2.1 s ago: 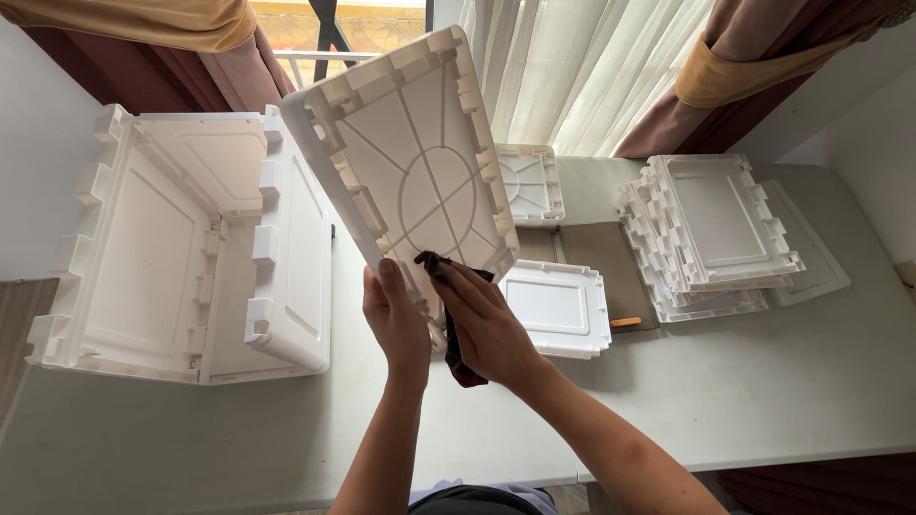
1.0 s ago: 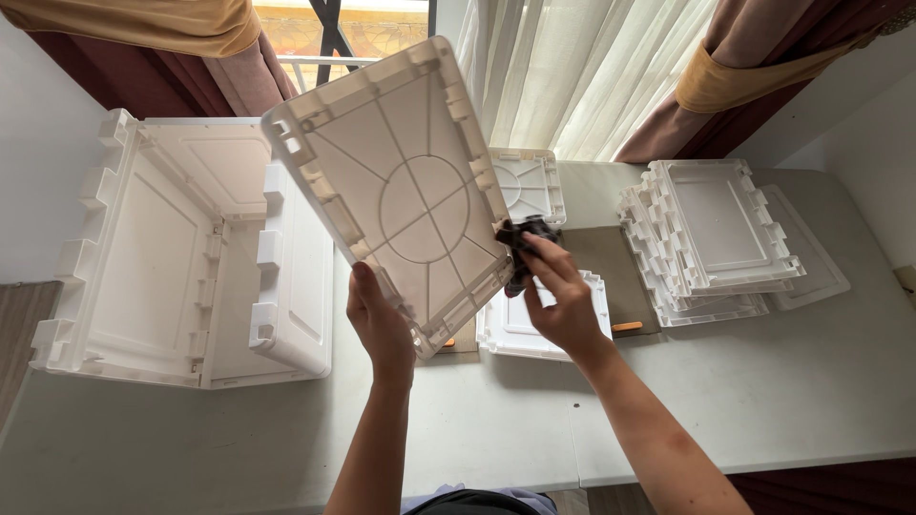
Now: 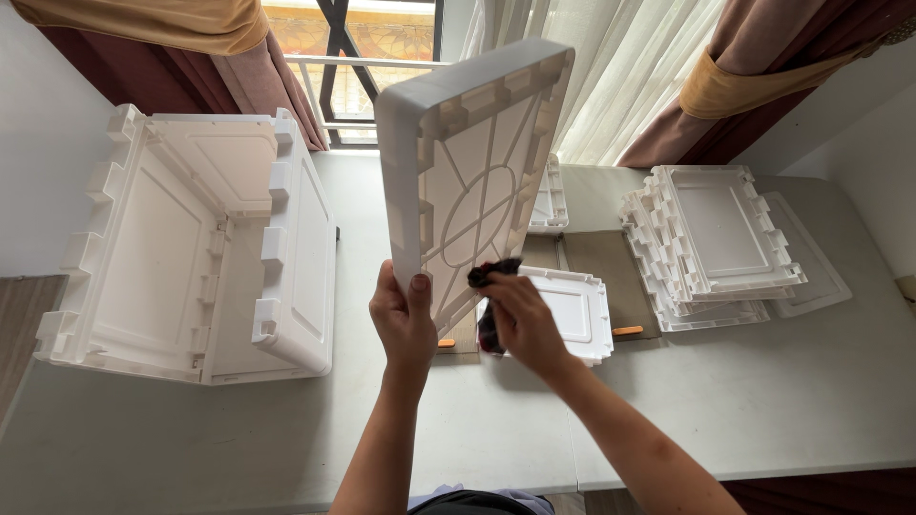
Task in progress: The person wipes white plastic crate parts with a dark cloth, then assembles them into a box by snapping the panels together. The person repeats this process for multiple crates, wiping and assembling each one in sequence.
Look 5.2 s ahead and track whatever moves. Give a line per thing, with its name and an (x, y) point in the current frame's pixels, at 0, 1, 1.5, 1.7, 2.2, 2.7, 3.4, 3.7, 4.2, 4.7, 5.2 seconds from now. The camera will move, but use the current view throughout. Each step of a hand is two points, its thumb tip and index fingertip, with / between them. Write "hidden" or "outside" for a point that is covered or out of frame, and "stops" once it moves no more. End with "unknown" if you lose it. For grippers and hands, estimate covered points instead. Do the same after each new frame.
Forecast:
white ribbed plastic crate panel: (472, 193) (482, 205) (428, 183) (438, 198) (479, 231) (499, 325) (496, 300) (504, 295) (510, 279) (484, 258) (506, 274)
dark checked cloth with red trim: (492, 298) (489, 297) (473, 300) (491, 301) (530, 311) (599, 337) (582, 266) (565, 266) (471, 285) (496, 283) (590, 228)
left hand: (419, 272)/(420, 287) (433, 279)/(430, 290) (358, 241)/(409, 248) (366, 247)/(402, 235) (404, 238)/(429, 250) (381, 283)/(401, 278) (413, 301)/(415, 278) (434, 300)/(435, 279) (414, 280)/(429, 264) (412, 271)/(415, 258) (429, 293)/(433, 279)
right hand: (493, 301)/(483, 288) (480, 310)/(474, 298) (457, 351)/(452, 335) (481, 324)/(475, 318) (526, 307)/(546, 293) (603, 294)/(598, 275) (633, 229)/(629, 224) (546, 241)/(565, 208) (438, 303)/(424, 261) (497, 317)/(463, 301) (591, 221)/(597, 201)

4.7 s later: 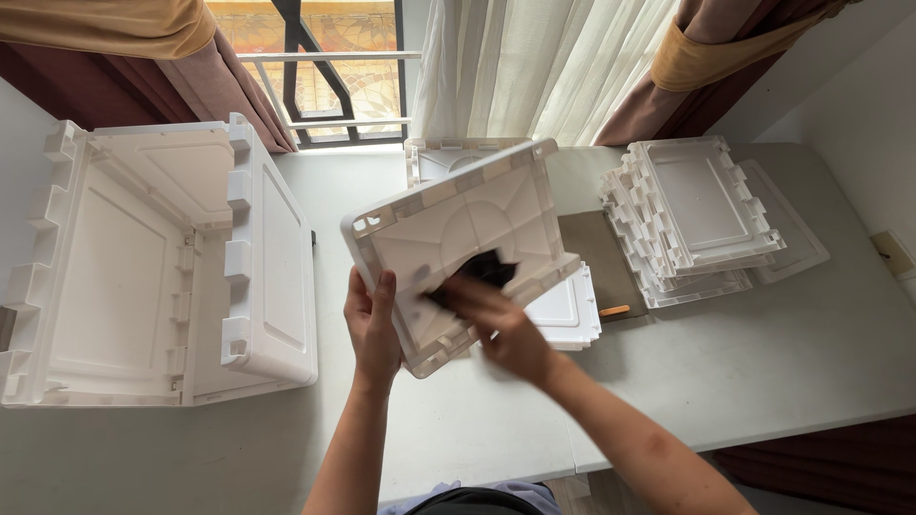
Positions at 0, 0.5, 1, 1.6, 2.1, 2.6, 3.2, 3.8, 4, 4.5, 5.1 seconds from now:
white ribbed plastic crate panel: (461, 255) (484, 270) (494, 259) (477, 240) (471, 228) (461, 244) (476, 260) (461, 282) (461, 284) (445, 257) (470, 263)
dark checked cloth with red trim: (475, 279) (567, 215) (440, 257) (441, 271) (468, 276) (584, 251) (576, 245) (568, 225) (574, 226) (549, 276) (540, 275)
left hand: (387, 275)/(390, 261) (407, 296)/(410, 280) (397, 281)/(406, 261) (388, 246)/(396, 230) (381, 238)/(387, 216) (355, 250)/(363, 220) (354, 267)/(372, 242) (345, 273)/(366, 254) (353, 279)/(370, 259) (353, 267)/(361, 250) (408, 287)/(399, 264)
right hand: (479, 313)/(442, 300) (567, 208)/(571, 187) (418, 274)/(430, 235) (444, 303)/(404, 292) (472, 313)/(433, 307) (588, 266)/(567, 264) (606, 197)/(599, 172) (583, 198)/(582, 186) (585, 206)/(585, 190) (557, 258)/(547, 253) (556, 272)/(545, 261)

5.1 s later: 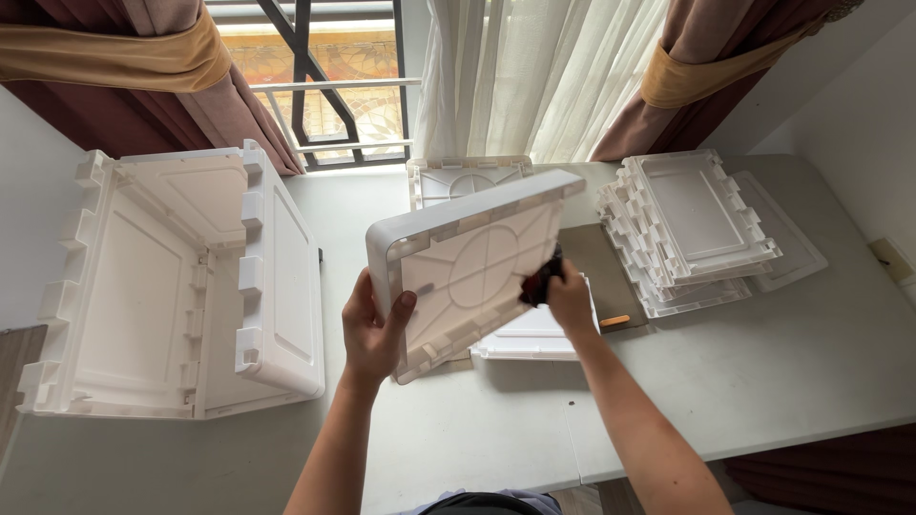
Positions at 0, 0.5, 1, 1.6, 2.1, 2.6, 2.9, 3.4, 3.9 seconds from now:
white ribbed plastic crate panel: (472, 269) (461, 246) (451, 223) (479, 320) (499, 355) (493, 335) (502, 320) (481, 295) (436, 262)
dark checked cloth with red trim: (541, 282) (456, 321) (439, 345) (573, 248) (611, 249) (592, 241) (613, 229) (548, 275) (522, 316)
left hand: (412, 293)/(404, 272) (433, 278)/(418, 261) (422, 247)/(413, 251) (373, 249)/(392, 247) (410, 292)/(441, 288) (432, 291)/(442, 283) (445, 289)/(451, 279) (426, 269)/(428, 276) (381, 260)/(384, 272)
right hand: (557, 279)/(546, 268) (470, 339)/(472, 291) (446, 340)/(440, 313) (552, 279)/(531, 248) (605, 257)/(574, 252) (617, 253)/(577, 215) (669, 239)/(595, 195) (570, 258)/(548, 253) (533, 306)/(520, 291)

